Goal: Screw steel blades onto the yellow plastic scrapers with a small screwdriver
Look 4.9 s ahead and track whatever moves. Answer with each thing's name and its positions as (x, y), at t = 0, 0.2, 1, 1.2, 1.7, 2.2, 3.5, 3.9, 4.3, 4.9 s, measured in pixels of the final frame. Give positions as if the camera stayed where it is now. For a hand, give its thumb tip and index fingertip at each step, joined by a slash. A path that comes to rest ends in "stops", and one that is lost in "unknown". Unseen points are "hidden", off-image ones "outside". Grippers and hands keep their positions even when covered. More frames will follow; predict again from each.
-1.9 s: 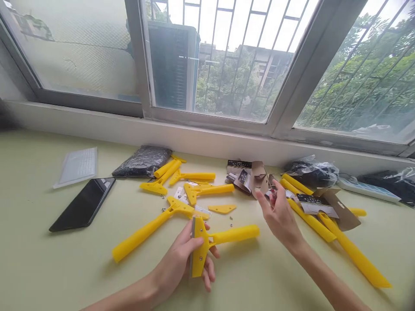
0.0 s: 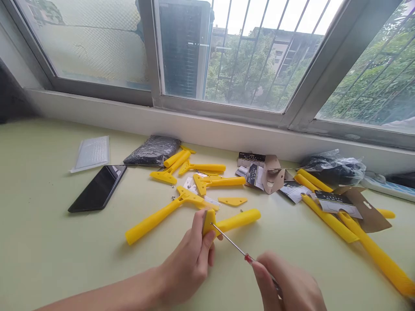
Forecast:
yellow plastic scraper with steel blade: (219, 227) (217, 224) (218, 225) (213, 217) (197, 213) (204, 222) (203, 221) (203, 222) (201, 226) (203, 221)
small screwdriver with red collar: hidden (246, 251) (246, 246) (239, 227) (218, 211) (202, 199) (204, 199) (205, 200) (206, 202) (207, 204)
left hand: (215, 232)/(215, 227) (216, 229)/(213, 219) (219, 227)/(217, 218) (214, 218)/(213, 213) (200, 207)/(199, 203) (206, 219)/(206, 212) (207, 214)/(205, 211) (208, 216)/(205, 214) (208, 219)/(204, 216) (207, 215)/(205, 214)

